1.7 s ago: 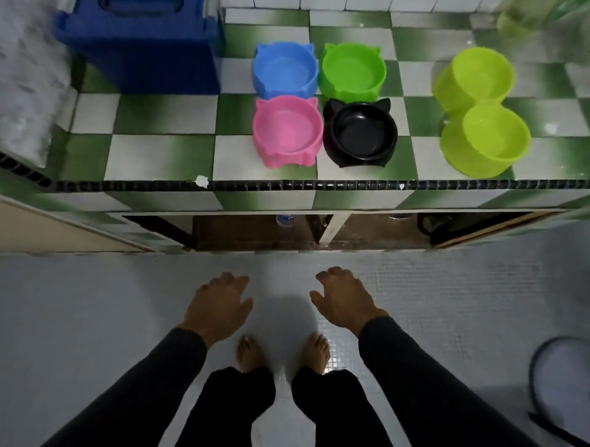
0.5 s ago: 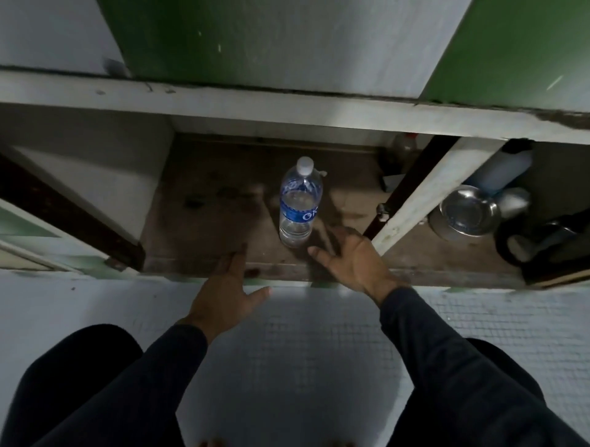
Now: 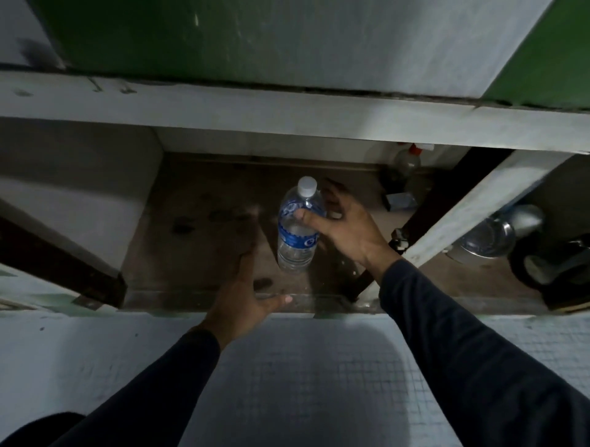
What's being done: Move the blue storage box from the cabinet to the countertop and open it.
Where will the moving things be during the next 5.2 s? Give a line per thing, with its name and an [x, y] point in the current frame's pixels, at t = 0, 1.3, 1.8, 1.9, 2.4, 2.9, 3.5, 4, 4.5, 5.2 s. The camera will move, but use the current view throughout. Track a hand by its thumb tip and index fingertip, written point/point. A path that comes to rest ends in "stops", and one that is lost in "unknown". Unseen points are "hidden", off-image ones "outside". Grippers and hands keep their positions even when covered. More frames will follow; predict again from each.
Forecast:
clear water bottle with blue label: [300, 228] [300, 223] [299, 223] [299, 224] [299, 243] [316, 324] hidden hidden hidden hidden
left hand: [294, 300]/[263, 238] [314, 258]/[302, 222] [313, 257]/[301, 222] [313, 256]/[301, 223] [310, 278]/[302, 243] [335, 368]/[309, 309] outside/[398, 416] unknown
right hand: [296, 213]/[315, 186] [283, 217]/[293, 192] [285, 213]/[294, 189] [285, 215]/[293, 190] [283, 234]/[293, 213] [291, 308]/[307, 274] unknown

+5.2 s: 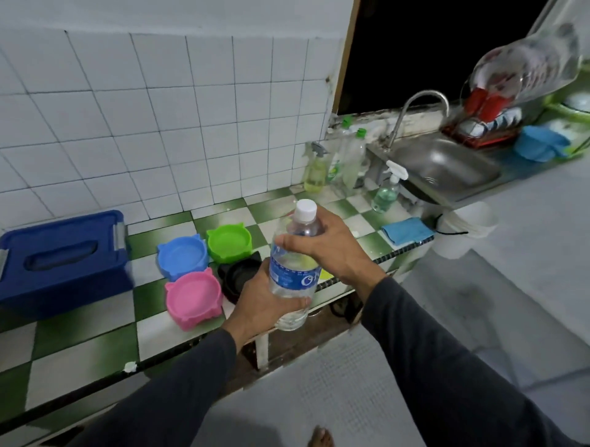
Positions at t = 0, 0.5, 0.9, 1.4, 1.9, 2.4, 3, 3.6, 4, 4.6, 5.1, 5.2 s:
clear water bottle with blue label: [296, 265] [345, 232] [352, 218] [351, 209] [345, 212] stops
left hand: [313, 301]/[291, 256] [368, 256]/[348, 222] [374, 235]/[355, 204] [365, 220]/[352, 196] [362, 218]/[348, 199] [358, 221]/[347, 200] [359, 220]/[344, 203] [355, 220]/[341, 201] [347, 210]/[335, 197] [340, 222]/[329, 209] [324, 244]/[305, 229] [318, 255]/[296, 242]
right hand: [277, 240]/[291, 224] [350, 196]/[356, 187] [360, 179]/[365, 171] [354, 170]/[362, 164] [351, 177]/[356, 167] [350, 181]/[355, 171] [352, 182]/[353, 172] [353, 184]/[354, 171] [367, 180]/[368, 170] [378, 225]/[378, 213] [367, 243]/[362, 225] [359, 248]/[353, 229]

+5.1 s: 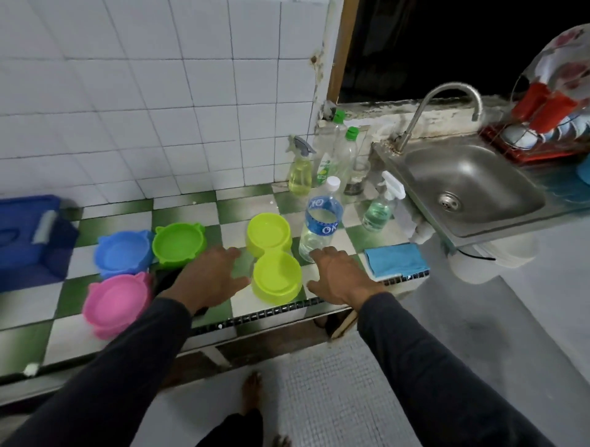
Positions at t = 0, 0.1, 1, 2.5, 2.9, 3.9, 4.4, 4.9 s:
blue storage box lid with handle: [20, 226] [20, 226] [20, 226] [20, 226] [20, 226] [13, 244] [20, 245] [21, 244]
left hand: [251, 279]/[239, 253] [235, 294]/[220, 269] outside outside outside outside outside outside
right hand: [309, 284]/[314, 257] [295, 290]/[300, 262] [86, 317]/[99, 305] outside/[21, 231] [12, 225]/[26, 212] [40, 220]/[52, 208] [52, 224]/[63, 210] [34, 224]/[43, 203]

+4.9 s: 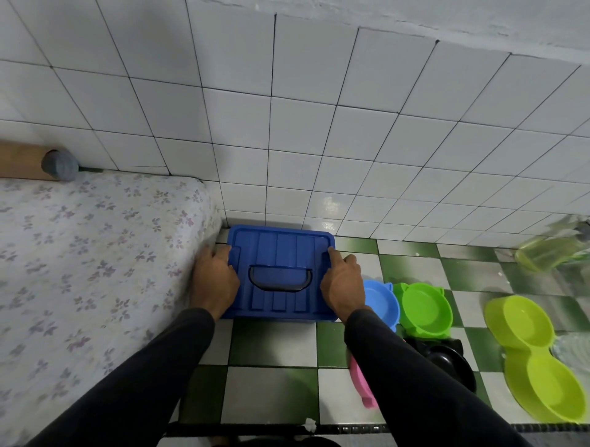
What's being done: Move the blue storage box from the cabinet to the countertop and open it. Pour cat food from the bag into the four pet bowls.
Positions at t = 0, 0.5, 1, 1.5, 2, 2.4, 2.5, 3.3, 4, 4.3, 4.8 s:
blue storage box lid with handle: [279, 273] [265, 256] [139, 247] [91, 240] [94, 243] [84, 243] stops
left hand: [226, 266]/[224, 246] [201, 239]/[199, 219] [41, 258]/[40, 231] outside outside [75, 228]/[74, 206] [114, 227]/[115, 205] [294, 253]/[299, 243] [287, 235]/[287, 241] [291, 240]/[299, 239] [286, 234]/[291, 236]
right hand: [330, 272]/[332, 247] [315, 247]/[320, 231] [182, 237]/[186, 223] [121, 232]/[129, 224] [118, 235]/[130, 235] [145, 241]/[154, 220] [172, 242]/[182, 220] [323, 293]/[321, 273] [308, 292]/[311, 289] [298, 292]/[307, 291] [309, 292]/[312, 286]

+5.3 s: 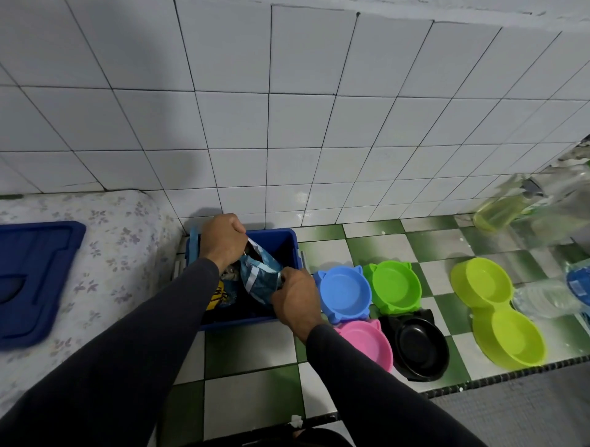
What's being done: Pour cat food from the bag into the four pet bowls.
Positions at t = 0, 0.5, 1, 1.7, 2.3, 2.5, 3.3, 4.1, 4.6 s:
open blue foil cat food bag: [260, 272] [255, 267] [255, 265] [287, 270] [356, 274] [379, 268] [421, 270] [409, 273] [404, 273]
left hand: [235, 236]/[246, 236] [223, 258]/[241, 251] [233, 264]/[239, 242] [261, 274]/[262, 249] [327, 279]/[327, 256] [349, 280]/[348, 262] [406, 275]/[397, 261] [397, 282]/[394, 271] [396, 285]/[392, 274]
right hand: [274, 288]/[279, 276] [285, 269]/[281, 267] [290, 259]/[285, 261] [322, 255]/[324, 252] [387, 262]/[389, 257] [407, 255]/[406, 246] [441, 250]/[445, 250] [419, 254]/[418, 251] [409, 259]/[412, 254]

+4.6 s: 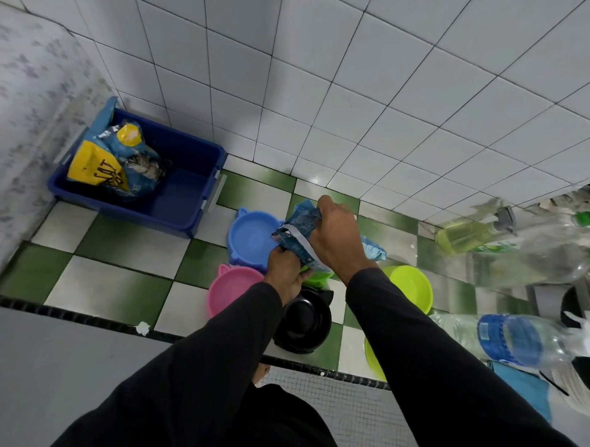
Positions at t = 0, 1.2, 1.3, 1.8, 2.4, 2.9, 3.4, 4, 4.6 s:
open blue foil cat food bag: [309, 236] [298, 234] stops
left hand: [302, 249]/[306, 238] [298, 254]/[302, 242] [297, 257]/[302, 243] [300, 263]/[307, 247] [299, 259]/[306, 245] [297, 253]/[303, 243] [298, 255]/[302, 244] [296, 250]/[301, 241] [295, 247]/[300, 242]
right hand: [319, 223]/[320, 217] [301, 215]/[304, 210] [300, 214]/[304, 210] [298, 217]/[300, 213] [298, 215]/[300, 211] [297, 215]/[299, 212] [296, 214]/[298, 211] [296, 213]/[299, 212] [304, 215]/[306, 212]

